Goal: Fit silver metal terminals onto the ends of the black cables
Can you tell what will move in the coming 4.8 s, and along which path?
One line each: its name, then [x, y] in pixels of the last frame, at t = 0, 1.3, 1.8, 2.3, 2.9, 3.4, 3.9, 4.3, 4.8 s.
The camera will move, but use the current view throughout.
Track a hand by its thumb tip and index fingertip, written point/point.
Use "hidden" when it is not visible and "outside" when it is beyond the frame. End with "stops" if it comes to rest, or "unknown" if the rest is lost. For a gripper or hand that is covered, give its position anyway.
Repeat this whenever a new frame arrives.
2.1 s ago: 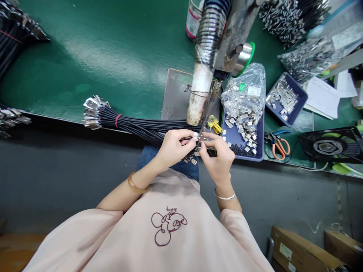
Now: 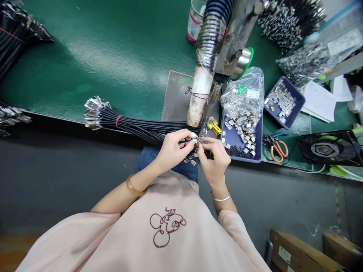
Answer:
silver metal terminal: [199, 140] [200, 145] [197, 151] [200, 146] [199, 144] [199, 146] [199, 147] [202, 147] [200, 140]
thin white stick: hidden [213, 138] [228, 139] [226, 135] [224, 131] hidden hidden hidden hidden
left hand: [194, 142]/[196, 142] [193, 143]/[192, 146] [192, 150]/[190, 152] [194, 147]/[194, 148] [194, 146]/[190, 149] [193, 146]/[190, 149] [193, 151]/[193, 154] [195, 144]/[194, 148] [196, 141]/[195, 143]
right hand: [201, 145]/[200, 149] [209, 147]/[208, 149] [234, 146]/[228, 148] [234, 146]/[235, 147] [204, 143]/[199, 147] [202, 146]/[203, 148] [206, 146]/[202, 145] [209, 149]/[209, 148] [204, 141]/[204, 144]

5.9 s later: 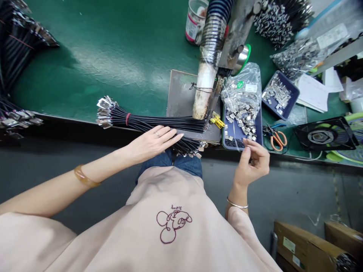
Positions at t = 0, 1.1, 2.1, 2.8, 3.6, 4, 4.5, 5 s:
black cable bundle with red band: [146, 124] hidden [77, 200] [139, 94] [142, 114] stops
thin white stick: [235, 136] hidden hidden hidden [246, 142] [244, 137] [240, 131] [237, 125]
right hand: [247, 147]/[247, 147] [149, 196]/[148, 166] [168, 212]/[166, 214] [184, 145]/[173, 138] [246, 168]/[239, 161] [245, 130]/[245, 132] [239, 129]/[239, 131] [238, 136]/[242, 141]

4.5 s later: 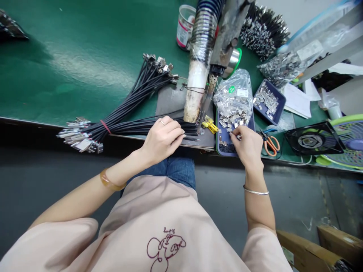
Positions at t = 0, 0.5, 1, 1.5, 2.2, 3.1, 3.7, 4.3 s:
silver metal terminal: hidden [230, 145] [199, 141] [198, 141] [200, 138] stops
thin white stick: [235, 135] [232, 129] hidden hidden [205, 130] [205, 127] stops
left hand: [184, 135]/[183, 136] [192, 145]/[193, 147] [197, 144]/[194, 150] [195, 146]/[193, 150] [195, 141]/[196, 147] [195, 135]/[193, 142] [196, 140]/[199, 146] [197, 135]/[198, 140]
right hand: [233, 134]/[233, 136] [233, 141]/[238, 147] [201, 145]/[199, 144] [198, 147]/[197, 147] [206, 145]/[205, 143] [202, 141]/[201, 145] stops

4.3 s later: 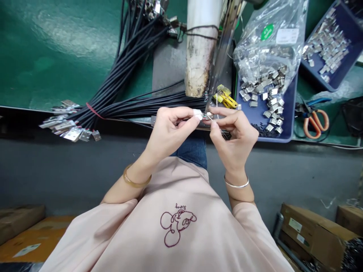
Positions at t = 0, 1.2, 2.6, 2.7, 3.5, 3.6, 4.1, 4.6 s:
silver metal terminal: [208, 116] [207, 113] [205, 118] [204, 117] [205, 116] [204, 116] [207, 144] [202, 137]
thin white stick: [217, 101] [217, 100] hidden hidden [218, 99] [219, 99] [209, 120] [224, 119]
left hand: [205, 116]/[206, 123] [201, 114]/[203, 123] [202, 122]/[202, 122] [202, 121]/[202, 121] [201, 120]/[202, 120] [201, 119]/[202, 120] [201, 143]/[198, 150] [197, 139]/[193, 149]
right hand: [214, 123]/[213, 126] [212, 123]/[211, 128] [211, 123]/[210, 127] [210, 122]/[209, 126] [210, 124]/[207, 128] [210, 123]/[207, 127] [213, 133]/[216, 135] [208, 140]/[205, 140]

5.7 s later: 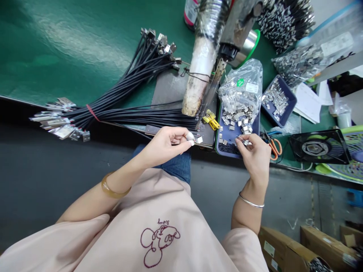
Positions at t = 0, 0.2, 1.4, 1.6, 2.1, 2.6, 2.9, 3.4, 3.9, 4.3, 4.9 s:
silver metal terminal: [199, 140] [200, 141] [197, 141] [198, 141] [197, 136] [197, 134] [196, 132] [197, 155] hidden hidden hidden
silver metal terminal: hidden hidden hidden hidden hidden hidden hidden hidden hidden [233, 129] [196, 136]
thin white stick: hidden hidden [219, 131] [220, 133] [222, 127] [222, 123] [222, 121] [235, 145] [224, 135] [216, 128] [206, 119]
left hand: [194, 144]/[191, 149] [194, 144]/[192, 148] [191, 148]/[188, 153] [191, 147]/[193, 146] [193, 136]/[194, 140] [194, 133]/[192, 138] [196, 131]/[193, 136] [191, 154]/[191, 158] [185, 130]/[186, 135] [190, 151]/[193, 154] [194, 142]/[192, 146]
right hand: [237, 141]/[238, 143] [233, 140]/[233, 142] [198, 144]/[198, 153] [216, 145]/[217, 142] [201, 141]/[203, 144] [201, 136]/[204, 140] [201, 134]/[203, 139] [231, 150]/[232, 149] [232, 129]/[234, 132] [233, 131]/[235, 136] [199, 142]/[197, 142]

